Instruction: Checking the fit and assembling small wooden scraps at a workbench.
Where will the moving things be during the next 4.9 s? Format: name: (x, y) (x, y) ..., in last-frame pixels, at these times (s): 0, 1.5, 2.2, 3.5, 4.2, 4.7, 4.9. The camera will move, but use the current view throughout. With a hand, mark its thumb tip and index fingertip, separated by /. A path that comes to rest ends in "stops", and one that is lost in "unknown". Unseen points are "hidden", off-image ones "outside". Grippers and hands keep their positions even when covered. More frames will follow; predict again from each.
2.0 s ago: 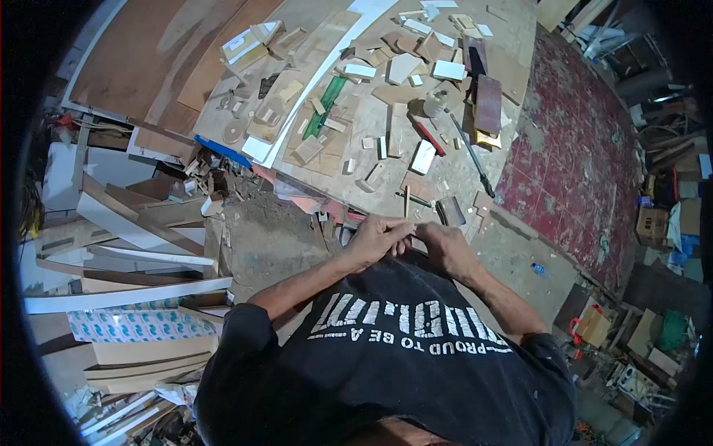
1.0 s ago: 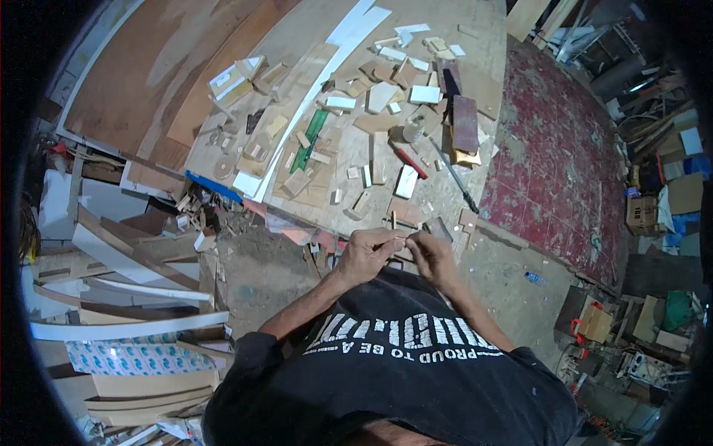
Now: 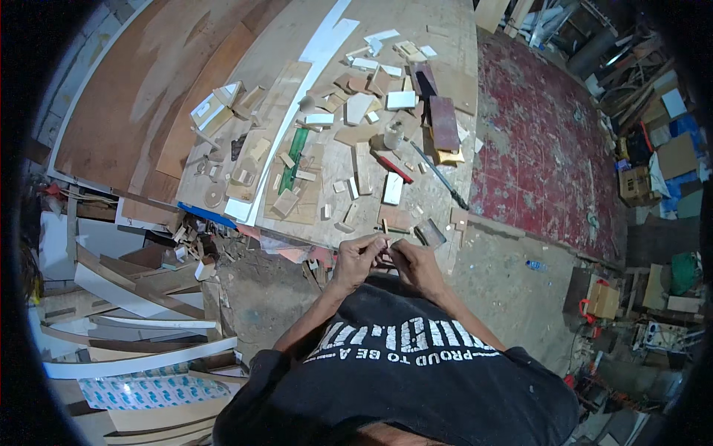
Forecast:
small pale wooden block: (387, 244) (385, 244) (397, 278) (387, 251) (396, 258) (403, 254) (411, 266)
small folded sandpaper piece: (392, 250) (395, 249) (406, 272) (395, 256) (404, 264) (412, 259) (419, 267)
left hand: (384, 241)/(391, 238) (385, 250)/(388, 232) (396, 285)/(399, 273) (389, 256)/(395, 248) (395, 263)/(398, 249) (404, 257)/(407, 244) (411, 271)/(416, 257)
right hand: (392, 251)/(394, 252) (405, 255)/(404, 250) (407, 280)/(407, 286) (407, 266)/(404, 262) (411, 269)/(407, 265) (413, 260)/(414, 271) (421, 269)/(422, 284)

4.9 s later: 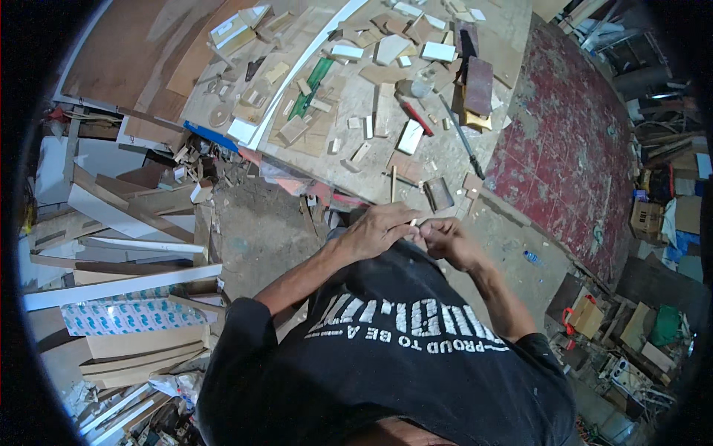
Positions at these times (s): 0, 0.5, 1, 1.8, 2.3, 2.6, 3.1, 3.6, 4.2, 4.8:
small pale wooden block: (414, 223) (422, 202) (405, 210) (410, 218) (420, 216) (414, 215) (412, 187) (411, 193) stops
small folded sandpaper piece: (422, 226) (427, 218) (410, 215) (420, 221) (431, 219) (423, 213) (427, 190) (428, 193) (420, 197) (420, 203)
left hand: (413, 228)/(422, 214) (419, 212)/(429, 198) (406, 220)/(415, 207) (407, 224)/(420, 216) (418, 226)/(430, 209) (414, 227)/(427, 212) (412, 199)/(422, 183) (407, 201)/(414, 186) (400, 203)/(419, 191) (407, 197)/(420, 186)
right hand: (424, 229)/(421, 245) (426, 217)/(420, 222) (406, 219)/(401, 224) (414, 228)/(421, 223) (432, 223)/(431, 221) (429, 215)/(429, 219) (427, 195)/(438, 205) (420, 200)/(433, 213) (421, 199)/(423, 202) (417, 210)/(426, 213)

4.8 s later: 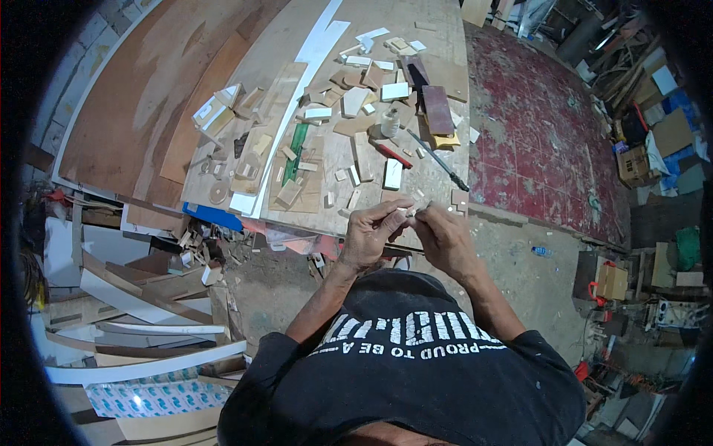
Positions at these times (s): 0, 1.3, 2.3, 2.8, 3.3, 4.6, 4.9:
small pale wooden block: (402, 212) (344, 199) (392, 227) (391, 226) (391, 225) (390, 239) (387, 234)
small folded sandpaper piece: (412, 214) (435, 212) (401, 234) (400, 228) (400, 234) stops
left hand: (400, 214)/(409, 203) (331, 193)/(351, 192) (392, 230)/(395, 220) (389, 230)/(392, 222) (392, 228)/(395, 218) (392, 240)/(394, 230) (391, 239)/(392, 233)
right hand: (411, 220)/(419, 220) (449, 216)/(450, 217) (412, 246)/(410, 241) (407, 240)/(408, 235) (402, 238)/(406, 238) (396, 246)/(393, 252) (399, 248)/(396, 244)

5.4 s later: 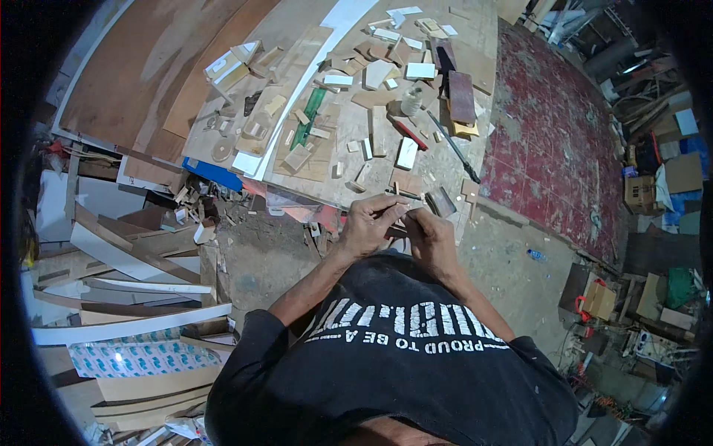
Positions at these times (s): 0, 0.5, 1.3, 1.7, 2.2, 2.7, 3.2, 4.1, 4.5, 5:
small pale wooden block: (402, 207) (410, 205) (402, 219) (402, 217) (235, 164) hidden hidden hidden hidden hidden
small folded sandpaper piece: (408, 216) (418, 201) (412, 220) (412, 219) (422, 197) (401, 207) (404, 201) (421, 201) (428, 202) (395, 191)
small pale wooden block: hidden hidden hidden hidden hidden hidden (243, 140) (322, 174) (348, 191) (387, 190)
left hand: (402, 209)/(407, 202) (405, 209)/(410, 203) (401, 222)/(405, 210) (399, 217)/(401, 205) (242, 164)/(239, 165) (247, 140)/(247, 133) (236, 143)/(238, 134) (328, 173)/(326, 170) (348, 182)/(351, 182) (388, 195)/(390, 188)
right hand: (409, 223)/(409, 219) (419, 214)/(421, 212) (409, 217)/(410, 228) (405, 212)/(409, 225) (419, 182)/(419, 191) (398, 190)/(400, 201) (401, 181)/(403, 195) unknown

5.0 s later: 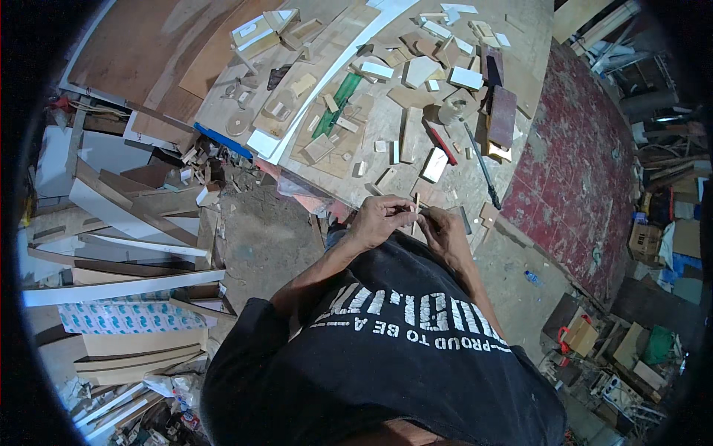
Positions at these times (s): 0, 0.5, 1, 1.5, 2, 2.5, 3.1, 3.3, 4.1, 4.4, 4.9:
small folded sandpaper piece: (421, 212) (425, 202) (431, 200) (437, 200) (448, 195) (441, 196) (443, 193) (444, 193) (445, 201) (527, 203) (444, 178)
small pale wooden block: (412, 209) (418, 200) (427, 192) (430, 197) (443, 193) (432, 193) (434, 188) (435, 192) (438, 202) (388, 159) (426, 170)
left hand: (413, 215)/(415, 206) (420, 209)/(423, 198) (429, 201)/(429, 187) (428, 203)/(435, 191) (437, 201)/(447, 189) (434, 199)/(438, 192) (432, 196)/(435, 187) (435, 196)/(438, 188) (434, 209)/(438, 197) (404, 172)/(405, 158) (421, 184)/(431, 158)
right hand: (420, 220)/(423, 220) (431, 202)/(431, 204) (435, 201)/(430, 213) (439, 200)/(441, 200) (450, 195)/(447, 204) (444, 197)/(447, 197) (444, 195)/(446, 199) (445, 196)/(447, 199) (447, 202)/(449, 206) (525, 196)/(520, 202) (453, 193)/(456, 179)

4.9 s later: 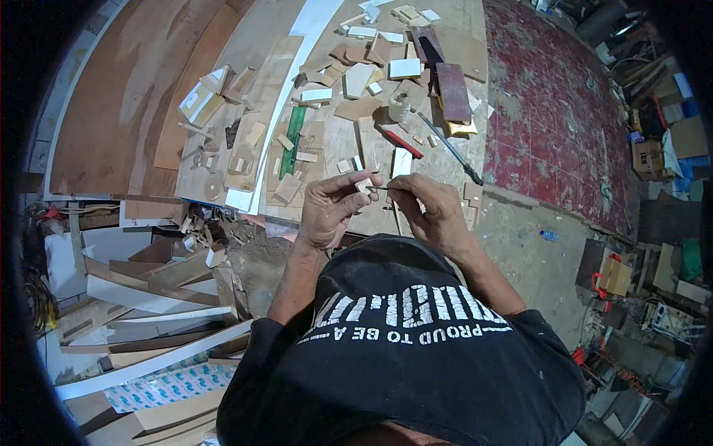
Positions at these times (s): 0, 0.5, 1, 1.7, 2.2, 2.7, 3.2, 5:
small folded sandpaper piece: (382, 188) (379, 207) (377, 225) (390, 221) (386, 192) (403, 141) (403, 137) (409, 182)
small pale wooden block: (364, 186) (371, 206) (370, 226) (381, 220) (374, 185) (389, 131) (397, 130) (402, 180)
left hand: (364, 201)/(366, 174) (371, 217)/(373, 200) (370, 237)/(370, 224) (380, 226)/(379, 217) (372, 194)/(374, 181) (384, 143)/(379, 125) (389, 139)/(396, 119) (400, 190)/(402, 174)
right hand: (397, 199)/(393, 186) (392, 216)/(389, 210) (384, 236)/(382, 233) (386, 221)/(387, 230) (400, 194)/(401, 196) (406, 149)/(408, 144) (410, 155)/(407, 142) (409, 189)/(409, 188)

